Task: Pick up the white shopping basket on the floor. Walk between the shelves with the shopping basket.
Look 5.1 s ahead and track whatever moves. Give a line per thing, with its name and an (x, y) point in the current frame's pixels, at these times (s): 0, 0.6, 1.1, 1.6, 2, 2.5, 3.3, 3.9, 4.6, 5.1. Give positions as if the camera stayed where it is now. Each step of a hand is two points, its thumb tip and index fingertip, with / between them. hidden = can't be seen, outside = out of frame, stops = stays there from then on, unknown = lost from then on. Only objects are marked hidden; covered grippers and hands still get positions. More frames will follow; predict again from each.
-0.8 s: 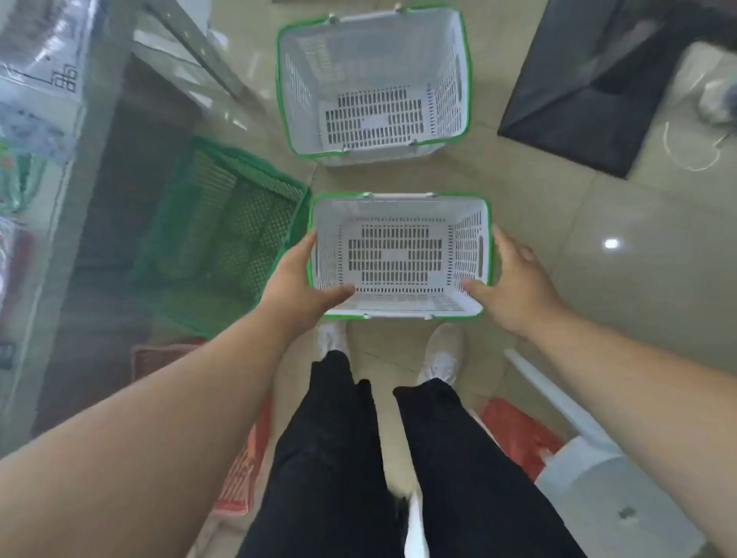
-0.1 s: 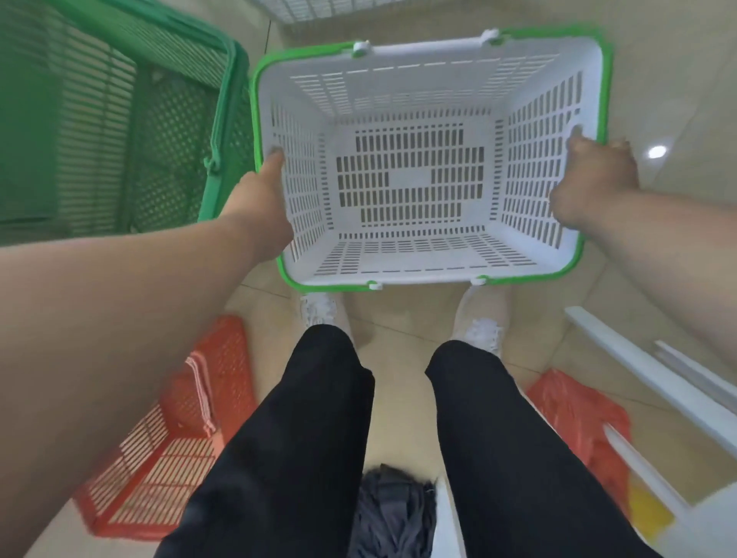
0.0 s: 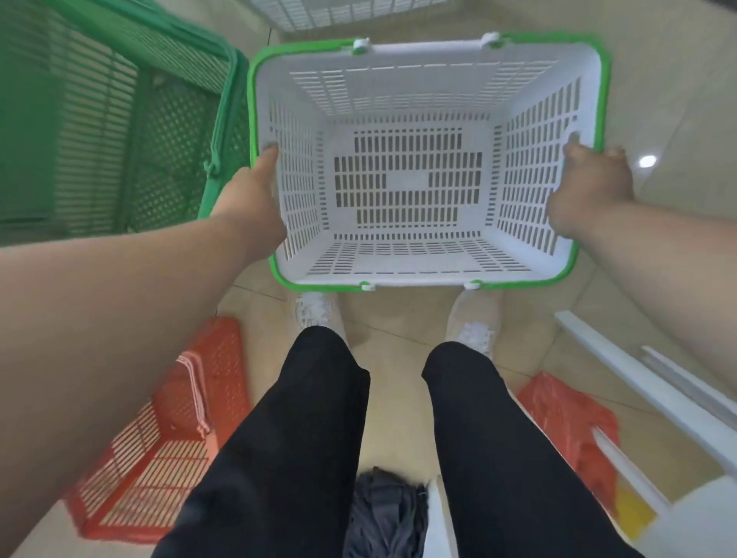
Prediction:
white shopping basket with green handles: (421, 168) outside hidden outside outside outside outside outside (110, 178) outside
second white shopping basket with green handles: (346, 11) (346, 11) outside outside outside outside hidden hidden hidden hidden
left hand: (273, 216)/(265, 137) outside unknown
right hand: (560, 186)/(577, 141) outside unknown

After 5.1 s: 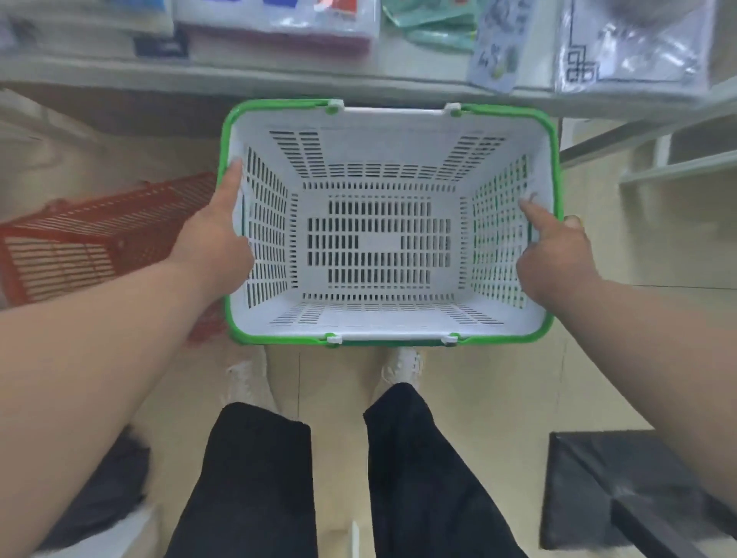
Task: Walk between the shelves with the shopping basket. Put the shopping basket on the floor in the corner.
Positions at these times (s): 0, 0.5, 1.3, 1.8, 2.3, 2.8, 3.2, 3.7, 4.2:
white shopping basket with green handles: (386, 228) (106, 231) outside (47, 282) (113, 279) (28, 294) outside outside outside
left hand: (236, 238)/(234, 155) outside outside outside (23, 328)/outside outside outside outside outside
right hand: (543, 246)/(531, 197) (372, 214)/(346, 170) (159, 264)/(137, 243) (202, 241)/(192, 227) (227, 250)/(216, 214) (147, 214)/(127, 183) outside outside outside

